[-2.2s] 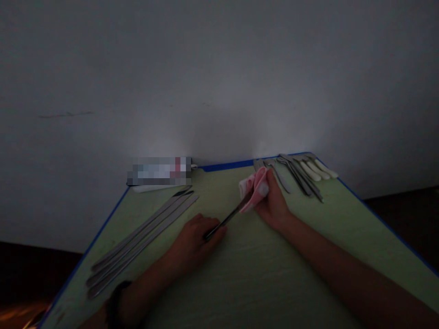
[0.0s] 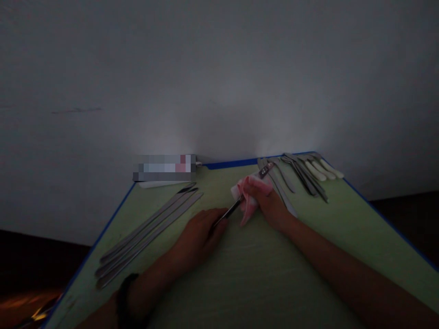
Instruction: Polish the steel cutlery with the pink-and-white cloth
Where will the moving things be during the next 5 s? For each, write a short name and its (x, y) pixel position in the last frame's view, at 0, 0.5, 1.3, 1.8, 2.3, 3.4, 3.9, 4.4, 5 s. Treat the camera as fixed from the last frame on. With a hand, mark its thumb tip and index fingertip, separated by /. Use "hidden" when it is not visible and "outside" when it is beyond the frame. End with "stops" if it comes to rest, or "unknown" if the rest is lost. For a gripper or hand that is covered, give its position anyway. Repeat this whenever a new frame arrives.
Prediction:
pink-and-white cloth: (248, 196) (243, 172) (230, 173) (231, 166) (241, 159) (231, 159) (255, 149) (269, 153) (265, 164)
steel table knife: (239, 201) (235, 190) (232, 187) (230, 182) (235, 183) (232, 183) (242, 188) (248, 190) (244, 197)
left hand: (226, 224)/(232, 214) (219, 212)/(227, 194) (224, 218)/(225, 221) (221, 215)/(222, 233) (220, 215)/(217, 235) (222, 215)/(218, 236) (226, 226)/(219, 242) (227, 225)/(226, 231) (225, 225)/(222, 231)
right hand: (247, 185)/(242, 189) (246, 159)/(248, 169) (230, 154)/(229, 168) (238, 144)/(231, 157) (254, 139)/(243, 146) (238, 146)/(235, 152) (270, 124)/(250, 143) (278, 132)/(257, 141) (272, 147)/(262, 154)

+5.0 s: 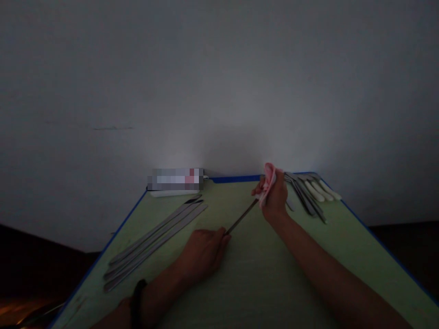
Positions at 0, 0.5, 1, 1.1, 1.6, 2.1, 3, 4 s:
pink-and-white cloth: (268, 183) (263, 191) (259, 198) (258, 197) (253, 193) (259, 188) hidden (230, 220)
steel table knife: (246, 212) (237, 220) (233, 224) (233, 223) (229, 214) (228, 210) (231, 223) (233, 215)
left hand: (228, 238)/(224, 244) (215, 243)/(214, 240) (217, 245)/(214, 246) (217, 244)/(215, 246) (211, 229)/(214, 244) (208, 226)/(212, 241) (218, 248)/(218, 241) (219, 244)/(217, 244)

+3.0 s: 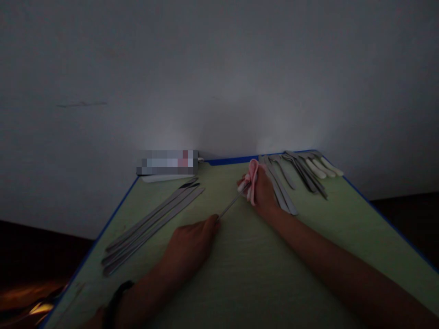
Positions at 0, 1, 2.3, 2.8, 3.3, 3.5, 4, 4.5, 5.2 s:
pink-and-white cloth: hidden (228, 200) (227, 201) (251, 179) (210, 152) (214, 151) (205, 171) (225, 159) (234, 157)
steel table knife: (230, 205) (230, 196) (229, 201) (236, 201) (213, 182) (215, 182) (219, 182) (225, 191) (227, 191)
left hand: (217, 229)/(217, 222) (217, 225)/(216, 225) (221, 230)/(220, 231) (216, 224)/(218, 223) (206, 209)/(209, 221) (202, 204)/(207, 223) (209, 203)/(215, 220) (216, 209)/(218, 221) (217, 210)/(217, 223)

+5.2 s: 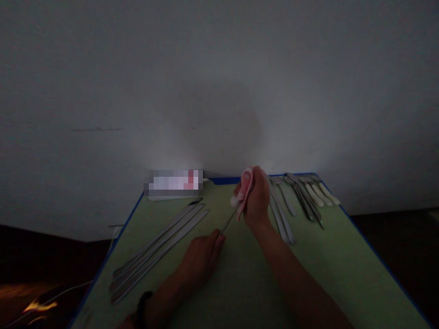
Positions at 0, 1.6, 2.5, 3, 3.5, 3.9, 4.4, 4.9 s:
pink-and-white cloth: (243, 191) (226, 215) (238, 201) (231, 206) (261, 192) (251, 197) (244, 200) (244, 203)
steel table knife: (233, 216) (229, 219) (226, 220) (225, 217) (239, 217) (240, 212) (236, 212) (241, 207)
left hand: (222, 236)/(221, 248) (223, 237)/(223, 248) (219, 233)/(225, 250) (215, 230)/(221, 256) (225, 245)/(232, 243) (224, 242)/(231, 243) (224, 242)/(224, 253) (224, 246)/(231, 252)
right hand: (255, 171)/(243, 183) (239, 195)/(226, 209) (252, 182)/(237, 199) (244, 184)/(228, 203) (275, 170)/(257, 180) (265, 177)/(247, 189) (255, 181)/(240, 194) (256, 183)/(239, 195)

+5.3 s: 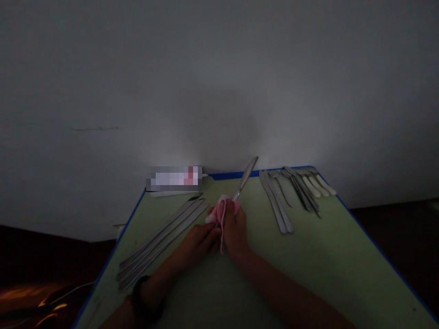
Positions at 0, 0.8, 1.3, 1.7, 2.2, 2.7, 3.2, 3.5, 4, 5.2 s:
pink-and-white cloth: (222, 214) (269, 183) (233, 205) (231, 222) (229, 258) (256, 257) (238, 246) (254, 243) (272, 226) (228, 257)
steel table knife: (234, 199) (247, 211) (236, 201) (240, 200) (206, 216) (205, 222) (197, 223) (242, 220) (250, 213) (255, 208)
left hand: (222, 229)/(217, 246) (225, 244)/(214, 262) (223, 228)/(219, 245) (222, 228)/(214, 245) (211, 217)/(219, 219) (204, 215)/(212, 220) (196, 210)/(201, 223) (247, 209)/(246, 226) (259, 198)/(258, 202) (261, 194)/(258, 208)
right hand: (228, 199)/(218, 210) (278, 166)/(262, 172) (244, 189)/(231, 200) (233, 206)/(223, 216) (221, 241)/(228, 254) (247, 249)/(251, 252) (236, 217)/(230, 216) (273, 212)/(265, 206) (278, 229)/(270, 226) (284, 224)/(274, 216)

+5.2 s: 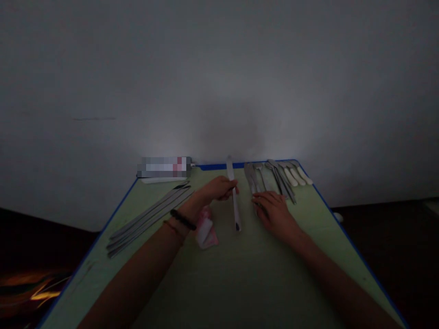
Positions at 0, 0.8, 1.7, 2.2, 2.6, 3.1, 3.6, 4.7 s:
pink-and-white cloth: (205, 229) (205, 229) (205, 229) (197, 215) (200, 212) (201, 212) (204, 209) (218, 198)
steel table knife: (234, 194) (245, 194) stops
steel table knife: (153, 225) (153, 225) (153, 225) (159, 216) (152, 216) (135, 211) (144, 205) (185, 213)
left hand: (240, 182)/(238, 195) (247, 198)/(243, 180) (218, 191)/(224, 184) (166, 212)/(167, 200) (161, 213)/(163, 212) (149, 206)/(149, 205) (148, 206)/(151, 201) (195, 204)/(198, 197)
right hand: (258, 208)/(251, 202) (257, 209)/(255, 198) (249, 217)/(243, 204) (210, 224)/(203, 217) (212, 222)/(206, 217) (212, 222)/(206, 217) (207, 216)/(206, 203) (216, 200)/(218, 195)

